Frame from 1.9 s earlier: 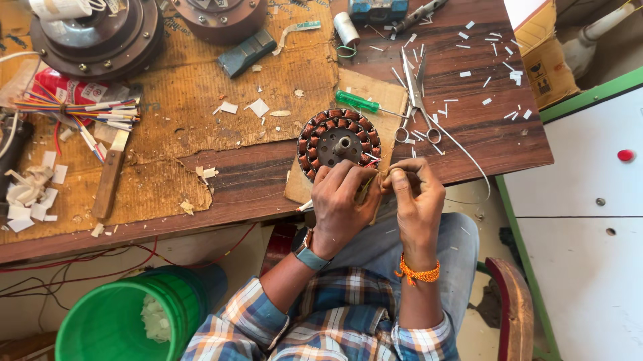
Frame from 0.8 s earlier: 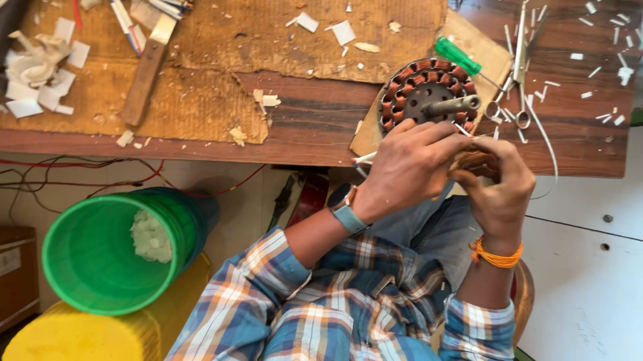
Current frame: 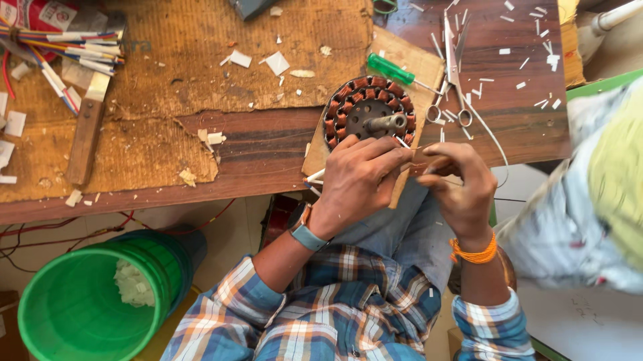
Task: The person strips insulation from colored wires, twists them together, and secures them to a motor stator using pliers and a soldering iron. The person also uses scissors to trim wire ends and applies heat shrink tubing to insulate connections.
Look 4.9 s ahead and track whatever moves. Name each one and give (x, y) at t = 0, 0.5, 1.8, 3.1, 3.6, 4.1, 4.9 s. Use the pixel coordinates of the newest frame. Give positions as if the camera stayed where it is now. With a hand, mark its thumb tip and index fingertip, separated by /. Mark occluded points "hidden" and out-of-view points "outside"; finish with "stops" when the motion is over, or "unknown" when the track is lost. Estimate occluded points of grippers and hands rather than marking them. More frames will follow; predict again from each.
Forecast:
red, yellow and blue lead wires with white sleeves: (315, 178) (312, 175) (314, 169) (307, 178) (312, 186) (316, 190) (338, 197)
left hand: (400, 169)/(409, 153) (396, 166)/(405, 153) (404, 159)/(408, 149) (323, 186)/(327, 163) (319, 172)/(312, 164) (323, 163)/(316, 152) (351, 168)/(352, 150)
right hand: (417, 174)/(434, 149) (410, 163)/(403, 179) (411, 156)/(407, 172) (334, 202)/(333, 187) (355, 233)/(344, 233) (371, 230)/(369, 228) (411, 212)/(412, 208)

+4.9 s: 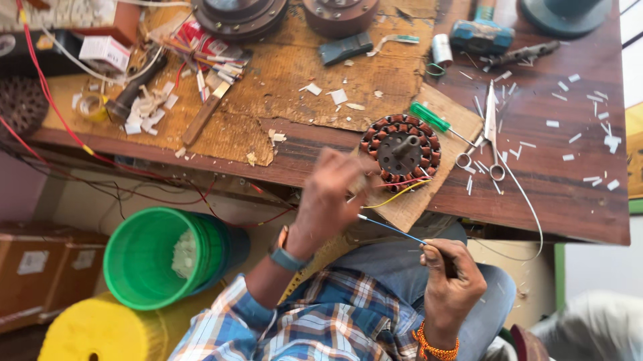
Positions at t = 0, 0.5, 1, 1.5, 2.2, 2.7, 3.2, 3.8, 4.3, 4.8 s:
red, yellow and blue lead wires with white sleeves: (362, 212) (358, 222) (365, 202) (371, 188) (368, 203) (383, 174) (393, 178) (366, 186) (359, 193) (352, 196)
left hand: (374, 186)/(376, 169) (379, 165)/(374, 139) (385, 151)/(373, 138) (350, 158)/(359, 157) (427, 251)/(430, 235) (383, 167)/(383, 159) (398, 198)/(397, 189) (353, 176)/(358, 171) (349, 143)/(356, 144) (321, 153)/(327, 153)
right hand: (423, 243)/(427, 242) (451, 170)/(453, 173) (465, 158)/(454, 160) (488, 188)/(480, 189) (444, 238)/(444, 237) (443, 198)/(442, 196) (425, 201)/(421, 195) (575, 229)/(563, 231) (410, 184)/(435, 174) (408, 169)/(420, 165)

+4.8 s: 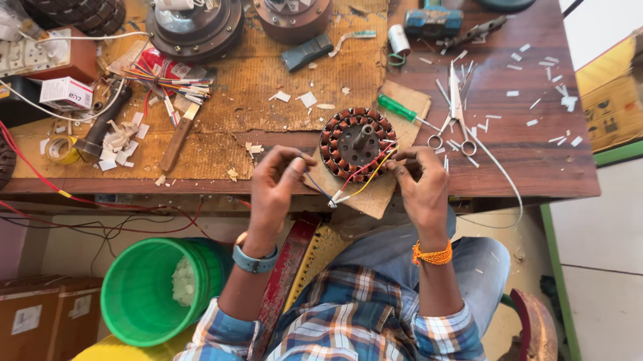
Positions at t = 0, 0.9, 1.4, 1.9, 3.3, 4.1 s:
red, yellow and blue lead wires with white sleeves: (339, 199) (345, 207) (369, 176) (343, 208) (337, 218) (330, 218)
left hand: (301, 161)/(307, 160) (279, 181)/(276, 169) (376, 183)/(347, 120) (352, 164)/(314, 114) (352, 176)/(344, 139) (328, 233)/(331, 228)
right hand: (390, 163)/(401, 156) (392, 160)/(403, 158) (386, 171)/(393, 163) (383, 167)/(391, 162) (404, 191)/(408, 189) (373, 249)/(360, 237)

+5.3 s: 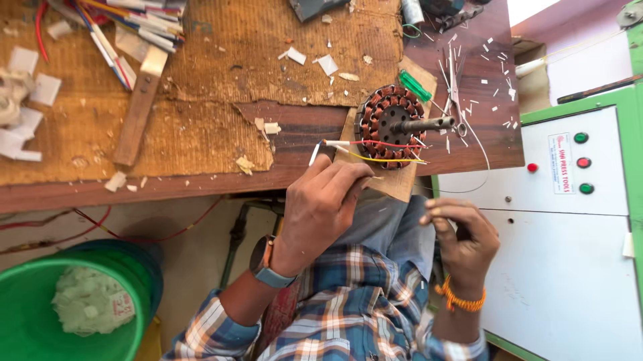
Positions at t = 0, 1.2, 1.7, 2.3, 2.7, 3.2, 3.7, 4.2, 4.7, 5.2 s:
copper-wound motor stator: (390, 127) (390, 123) (388, 123) (387, 123) (384, 122) (390, 123) (377, 123) stops
red, yellow and blue lead wires with white sleeves: (340, 147) (320, 158) (321, 156) (323, 154) (320, 154) (338, 162) (331, 158) (338, 162) stops
left hand: (365, 183)/(366, 173) (387, 169)/(389, 160) (388, 169)/(390, 159) (387, 162)/(389, 155) (384, 162)/(385, 155) (392, 164)/(399, 157) (390, 167)/(391, 157) (394, 163)/(396, 156) stops
right hand: (436, 213)/(436, 210) (384, 171)/(394, 164) (388, 173)/(398, 163) (400, 169)/(406, 158) (386, 166)/(394, 158) (399, 171)/(402, 165) (402, 177)/(407, 169) (407, 166)/(414, 163) (403, 152)/(409, 149) (404, 150)/(410, 145)

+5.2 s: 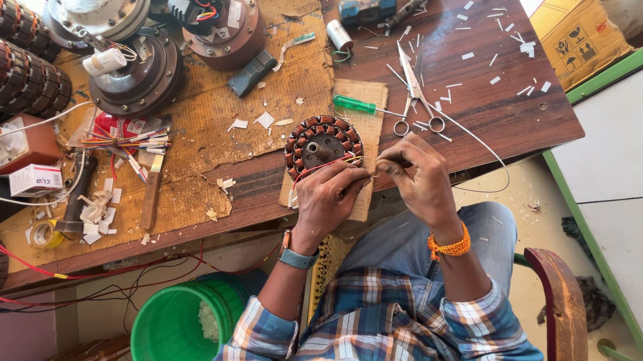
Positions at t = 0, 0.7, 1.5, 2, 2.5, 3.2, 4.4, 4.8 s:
left hand: (368, 180)/(367, 173) (367, 182)/(367, 174) (362, 182)/(361, 171) (354, 181)/(354, 172) (355, 182)/(355, 172) (359, 183)/(357, 169) (356, 185)/(356, 172) (361, 177)/(358, 161)
right hand: (379, 164)/(383, 158) (379, 163)/(384, 158) (373, 162)/(374, 156) (361, 174)/(367, 167) (362, 183)/(362, 177) (365, 177)/(369, 172) (364, 186)/(368, 178) (396, 178)/(392, 175)

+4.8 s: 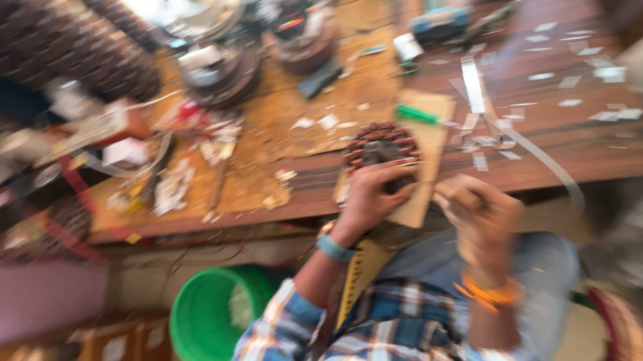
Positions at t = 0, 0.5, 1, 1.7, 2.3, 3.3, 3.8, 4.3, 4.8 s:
red, yellow and blue lead wires with white sleeves: (346, 195) (349, 199) (347, 203) (349, 204) stops
left hand: (417, 186)/(416, 171) (419, 179)/(415, 174) (415, 189)/(412, 181) (411, 182)/(406, 179) (418, 180)/(412, 178) (419, 181)/(414, 177) (426, 182)/(417, 179) (425, 178)/(419, 174) (422, 177)/(421, 172)
right hand: (455, 191)/(450, 188) (433, 179)/(432, 170) (431, 177)/(420, 180) (433, 186)/(424, 175) (441, 188)/(433, 175) (425, 173)/(426, 168) (444, 177)/(442, 180) (443, 180)/(448, 183) (433, 181)/(441, 168)

